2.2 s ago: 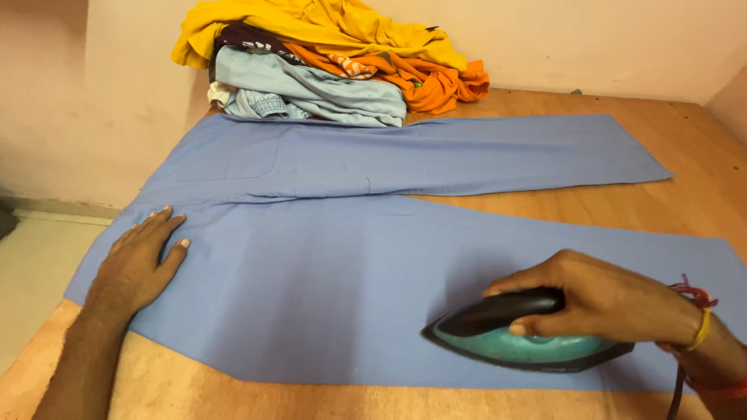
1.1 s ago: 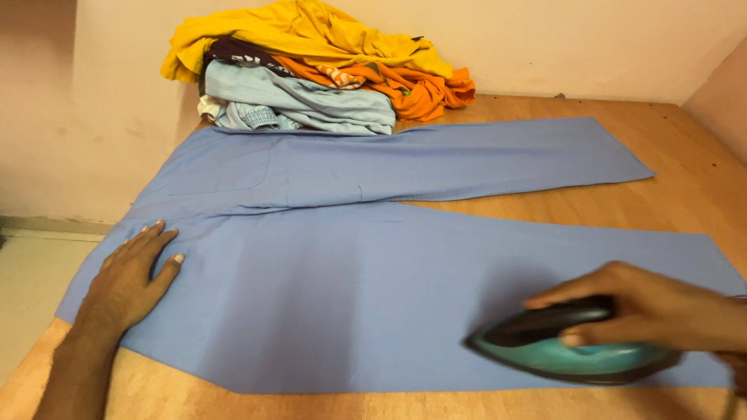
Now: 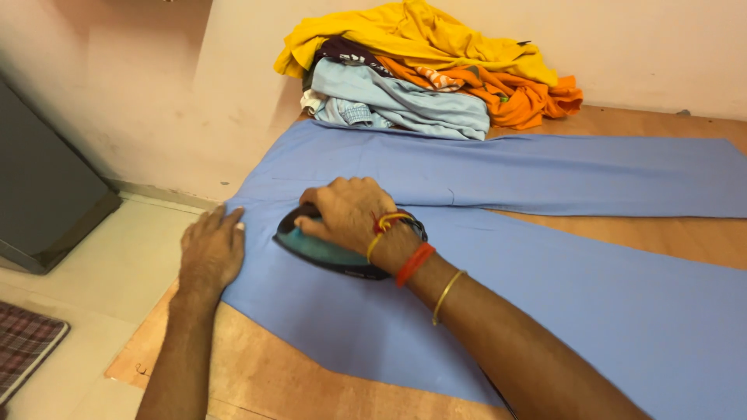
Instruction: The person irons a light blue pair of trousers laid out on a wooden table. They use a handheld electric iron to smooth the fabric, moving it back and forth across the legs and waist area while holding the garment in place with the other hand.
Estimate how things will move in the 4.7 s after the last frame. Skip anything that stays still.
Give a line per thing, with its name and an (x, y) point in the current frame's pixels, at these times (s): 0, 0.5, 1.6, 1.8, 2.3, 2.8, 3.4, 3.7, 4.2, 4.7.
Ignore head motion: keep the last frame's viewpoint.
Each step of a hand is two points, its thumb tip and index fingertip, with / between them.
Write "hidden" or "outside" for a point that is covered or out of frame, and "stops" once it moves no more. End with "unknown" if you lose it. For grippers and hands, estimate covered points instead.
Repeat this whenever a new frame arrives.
teal and black electric iron: (333, 250) (295, 224) (283, 277) (297, 267) (294, 260) (294, 258) (231, 305) (231, 322) (192, 320) (193, 318)
light blue trousers: (444, 233) (444, 233) (444, 233) (444, 233) (430, 232) (423, 231) (406, 238) stops
left hand: (241, 225)/(239, 207) (218, 221)/(216, 207) (202, 213)/(205, 215) (185, 218)/(209, 260) (182, 231)/(174, 191) (169, 228)/(139, 203) (153, 266)/(157, 263) (151, 262)/(165, 280) (149, 265)/(155, 266) (142, 272)/(152, 263)
right hand: (298, 225)/(309, 206) (255, 191)/(280, 180) (243, 256)/(258, 234) (259, 243)/(277, 222) (255, 237)/(273, 216) (255, 236)/(275, 216) (177, 287)/(198, 260) (178, 303)/(198, 271) (129, 303)/(160, 274) (127, 302)/(158, 272)

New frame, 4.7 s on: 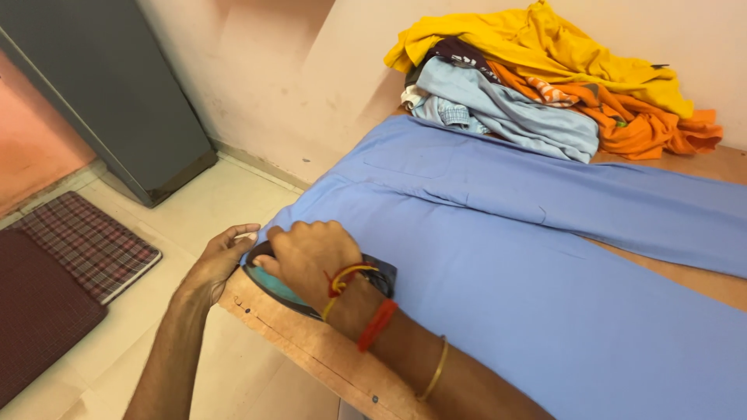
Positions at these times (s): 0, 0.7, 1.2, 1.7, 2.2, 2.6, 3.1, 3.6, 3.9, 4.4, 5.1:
teal and black electric iron: (301, 287) (415, 227) (477, 237) (478, 341) (538, 263) (563, 393) (591, 271) (454, 229) (561, 246) (558, 245) (612, 258)
left hand: (252, 237)/(259, 231) (266, 240)/(269, 222) (308, 273)/(315, 243) (304, 276)/(311, 245) (379, 251)/(374, 222) (379, 258)/(375, 223) (381, 260)/(372, 223) (383, 259)/(362, 214) (384, 260)/(365, 216) stops
right hand: (255, 262)/(279, 241) (381, 195)/(396, 179) (446, 201)/(461, 189) (454, 319)/(448, 286) (500, 225)/(509, 210) (550, 374)/(535, 331) (559, 227)/(562, 214) (426, 197)/(437, 185) (530, 209)/(538, 199) (525, 213)/(532, 199) (578, 223)/(583, 207)

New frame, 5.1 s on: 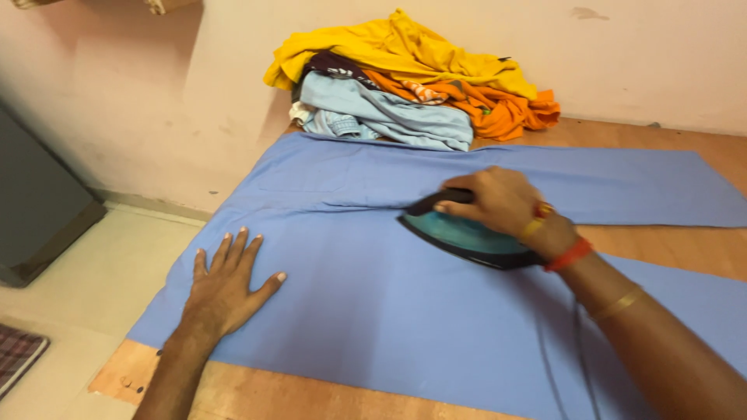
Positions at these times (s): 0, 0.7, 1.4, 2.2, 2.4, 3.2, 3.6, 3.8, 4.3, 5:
teal and black electric iron: (472, 234) (375, 239) (541, 292) (369, 374) (477, 381) (329, 307) (287, 237) (269, 243) (249, 243) (224, 315)
left hand: (282, 279)/(256, 237) (280, 278)/(254, 236) (284, 279)/(258, 236) (281, 278)/(258, 235) (283, 278)/(261, 237) (221, 265)/(204, 235) (195, 264)/(175, 248) (164, 254)/(166, 246) (157, 250)/(160, 241) (94, 248)/(154, 238)
right hand: (439, 209)/(445, 194) (339, 213)/(350, 197) (501, 262)/(501, 238) (342, 362)/(344, 328) (449, 366)/(444, 328) (297, 282)/(312, 261) (242, 204)/(264, 193) (222, 214)/(243, 200) (199, 221)/(226, 205) (172, 299)/(192, 275)

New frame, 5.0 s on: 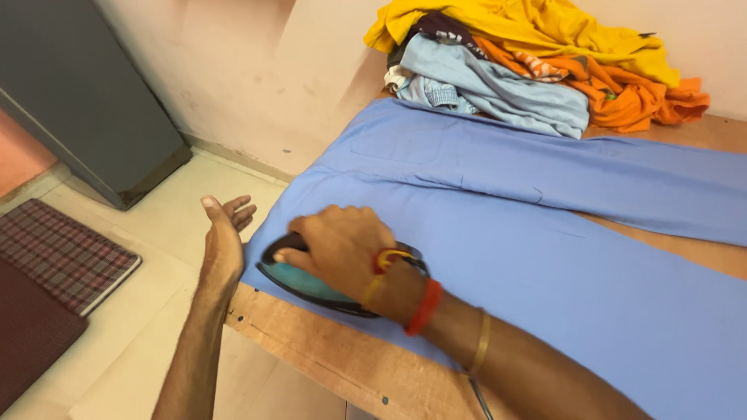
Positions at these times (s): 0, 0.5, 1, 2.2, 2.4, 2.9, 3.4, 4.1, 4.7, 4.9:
teal and black electric iron: (321, 282) (345, 320) (332, 312) (693, 326) (676, 290) outside (726, 287) outside (725, 378) outside
left hand: (205, 199)/(249, 197) (206, 202)/(253, 208) (263, 220)/(256, 216) (523, 245)/(526, 214) (524, 242)/(527, 211) (528, 242)/(531, 211) stops
right hand: (278, 259)/(293, 238) (312, 305)/(327, 279) (288, 294)/(305, 267) (660, 274)/(677, 251) (655, 243)/(665, 231) outside (695, 250)/(702, 229) outside (709, 351)/(699, 328) outside

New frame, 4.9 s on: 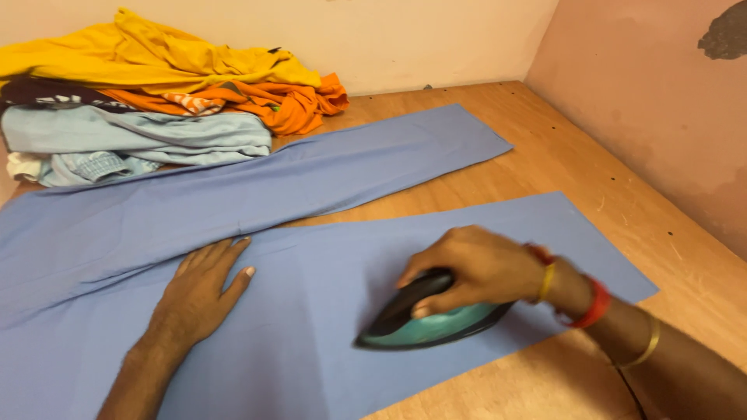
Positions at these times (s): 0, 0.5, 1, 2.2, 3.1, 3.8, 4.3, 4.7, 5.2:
teal and black electric iron: (434, 318) (579, 279) (401, 370) outside (435, 342) (336, 266) (348, 367) (403, 264) (460, 329)
left hand: (251, 272)/(245, 240) (253, 272)/(247, 241) (252, 273)/(245, 242) (248, 272)/(240, 239) (247, 273)/(239, 241) (222, 250)/(241, 245) (237, 263)/(240, 240) (239, 264)/(240, 240) (244, 267)/(242, 239)
right hand: (420, 315)/(410, 292) (567, 276)/(546, 262) (385, 370)/(379, 333) outside/(196, 410) (438, 343)/(395, 319) (303, 242)/(287, 216) (326, 363)/(292, 328) (378, 246)/(356, 216) (445, 314)/(416, 278)

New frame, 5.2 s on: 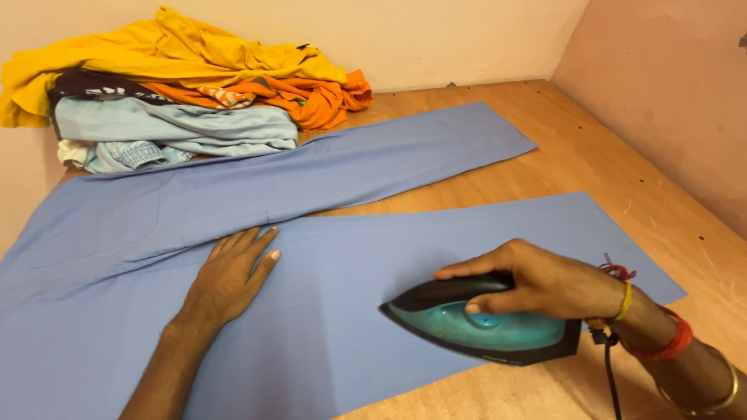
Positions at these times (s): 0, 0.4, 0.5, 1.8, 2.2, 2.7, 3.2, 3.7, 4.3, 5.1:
teal and black electric iron: (487, 322) (549, 230) (550, 235) (660, 285) (617, 222) (660, 288) (608, 263) (575, 250) (616, 337) (575, 345)
left hand: (276, 255)/(273, 229) (278, 254)/(274, 228) (279, 255)/(274, 228) (336, 286)/(343, 257) (338, 287)/(344, 256) (349, 275)/(346, 251) (361, 267)/(356, 241) stops
right hand: (473, 307)/(443, 271) (527, 205)/(515, 180) (531, 209)/(517, 184) (646, 241)/(647, 219) (603, 183)/(608, 165) (645, 243)/(636, 225) (599, 223)/(598, 207) (563, 204)/(559, 190) (590, 282)/(588, 252) (556, 294)/(547, 261)

